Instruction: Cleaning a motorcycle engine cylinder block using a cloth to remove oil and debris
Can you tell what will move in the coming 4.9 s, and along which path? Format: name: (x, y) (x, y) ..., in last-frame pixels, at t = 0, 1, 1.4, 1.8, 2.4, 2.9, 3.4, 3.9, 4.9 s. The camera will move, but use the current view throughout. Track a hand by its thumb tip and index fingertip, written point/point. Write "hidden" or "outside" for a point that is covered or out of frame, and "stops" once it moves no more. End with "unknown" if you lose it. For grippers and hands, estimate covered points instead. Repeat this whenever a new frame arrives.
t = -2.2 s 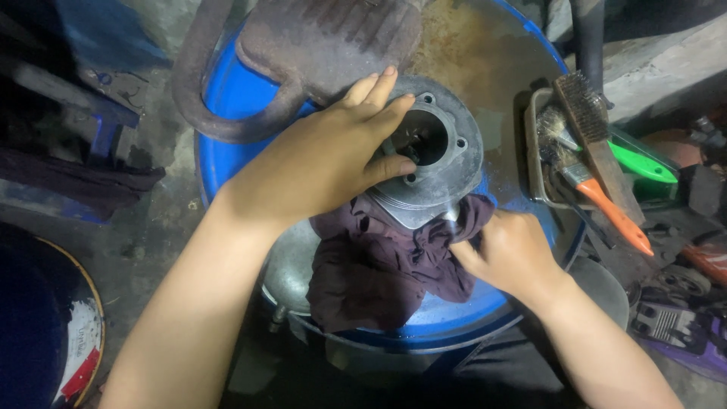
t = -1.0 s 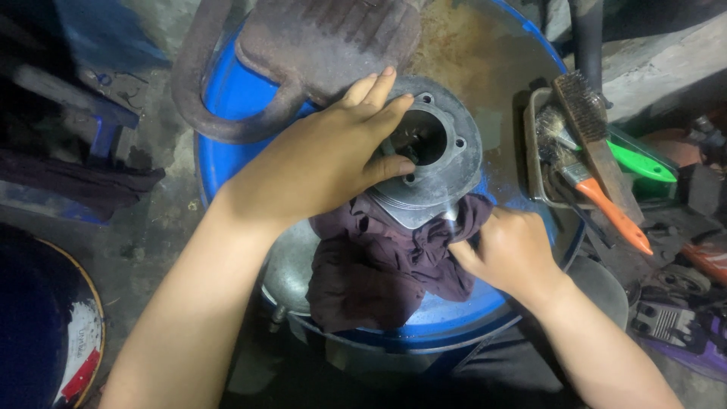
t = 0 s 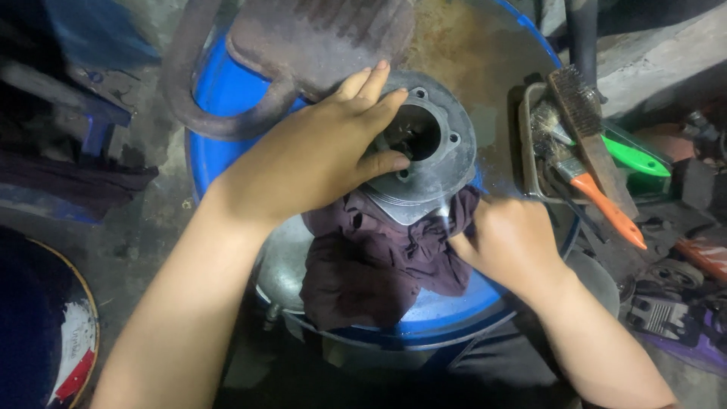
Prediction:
right hand: (448, 220)/(493, 240) (462, 226)/(476, 235) (436, 223)/(429, 239) (453, 226)/(466, 242) (472, 231)/(473, 241) (460, 227)/(476, 240) (434, 230)/(426, 240) (439, 229)/(432, 241) (461, 222)/(466, 217)

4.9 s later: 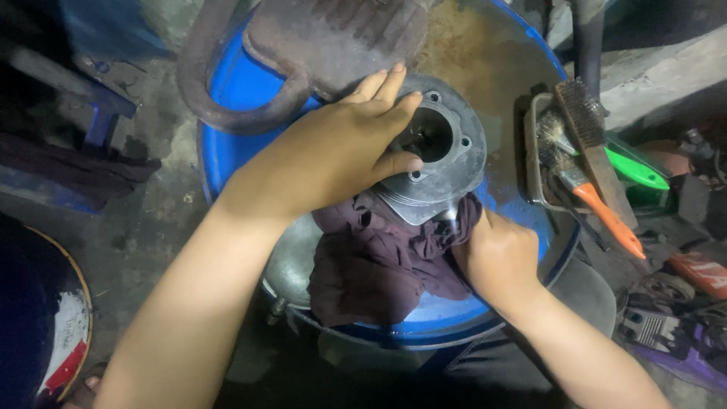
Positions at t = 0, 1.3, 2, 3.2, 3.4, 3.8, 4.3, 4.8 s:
right hand: (467, 225)/(472, 220) (439, 225)/(427, 217) (438, 207)/(431, 203) (466, 236)/(477, 210) (485, 234)/(478, 234) (480, 247)/(468, 200) (461, 275)/(434, 247) (446, 223)/(441, 216)

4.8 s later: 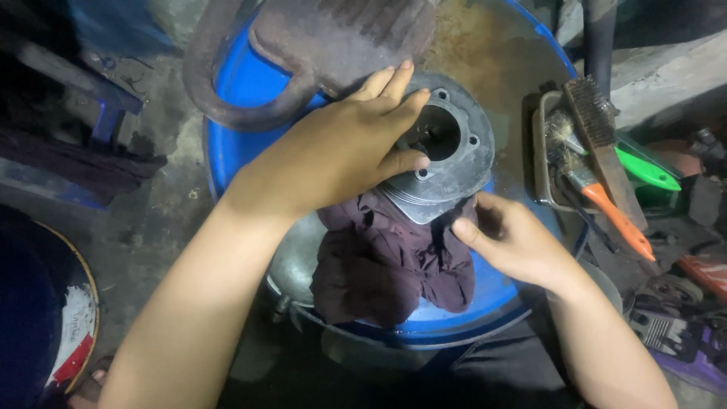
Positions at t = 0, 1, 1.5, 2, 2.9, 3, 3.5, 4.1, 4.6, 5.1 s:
right hand: (452, 224)/(446, 216) (441, 230)/(460, 238) (437, 226)/(481, 224) (432, 230)/(430, 223) (444, 237)/(470, 210) (441, 235)/(473, 229) (471, 219)/(442, 229) (440, 225)/(463, 230) (445, 222)/(465, 219) (434, 234)/(450, 223)

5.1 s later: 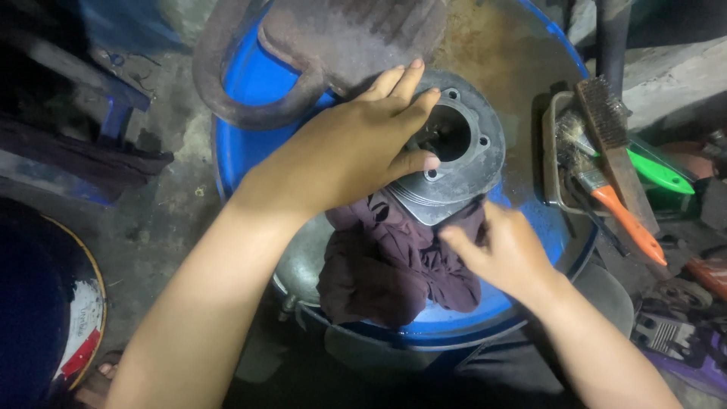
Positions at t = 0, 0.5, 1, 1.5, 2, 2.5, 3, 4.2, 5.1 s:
right hand: (441, 235)/(457, 224) (473, 226)/(457, 229) (503, 228)/(477, 212) (472, 223)/(473, 219) (466, 216)/(487, 235) (460, 214)/(470, 231) (458, 215)/(480, 239) (468, 222)/(499, 243) (457, 227)/(453, 228)

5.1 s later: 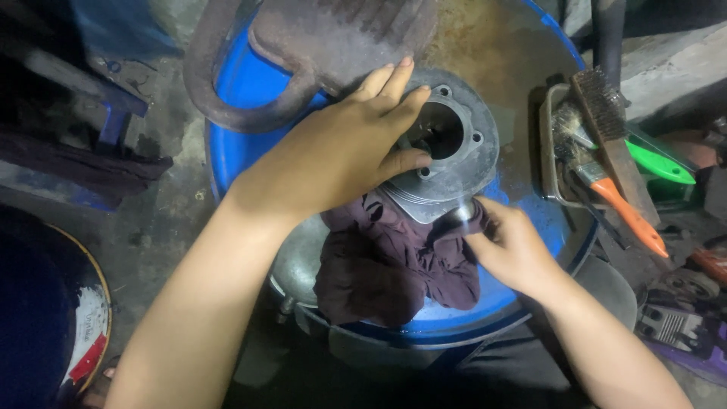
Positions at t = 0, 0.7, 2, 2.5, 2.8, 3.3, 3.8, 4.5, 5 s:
right hand: (453, 224)/(450, 225) (462, 244)/(483, 253) (456, 217)/(467, 235) (469, 246)/(479, 195) (467, 229)/(474, 208) (451, 221)/(457, 240) (445, 226)/(481, 229) (442, 227)/(471, 229) (473, 197)/(476, 247)

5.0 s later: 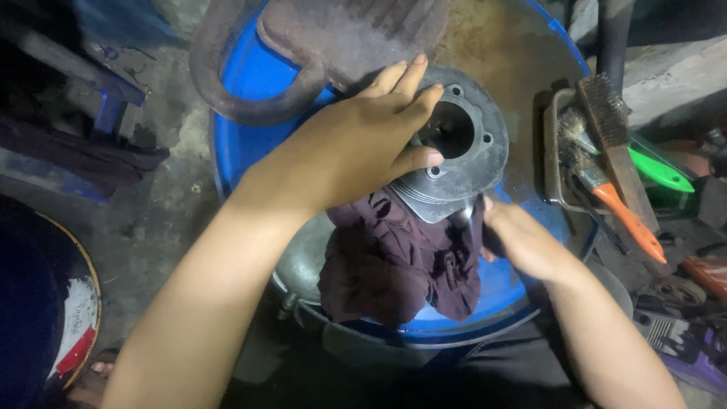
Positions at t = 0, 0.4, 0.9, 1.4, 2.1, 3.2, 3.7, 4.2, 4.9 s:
right hand: (478, 198)/(479, 248) (442, 228)/(473, 236) (468, 219)/(482, 232) (459, 207)/(483, 236) (500, 206)/(528, 241) (483, 233)/(504, 196) (506, 206)/(514, 201) (461, 221)/(494, 223) (477, 239)/(471, 234)

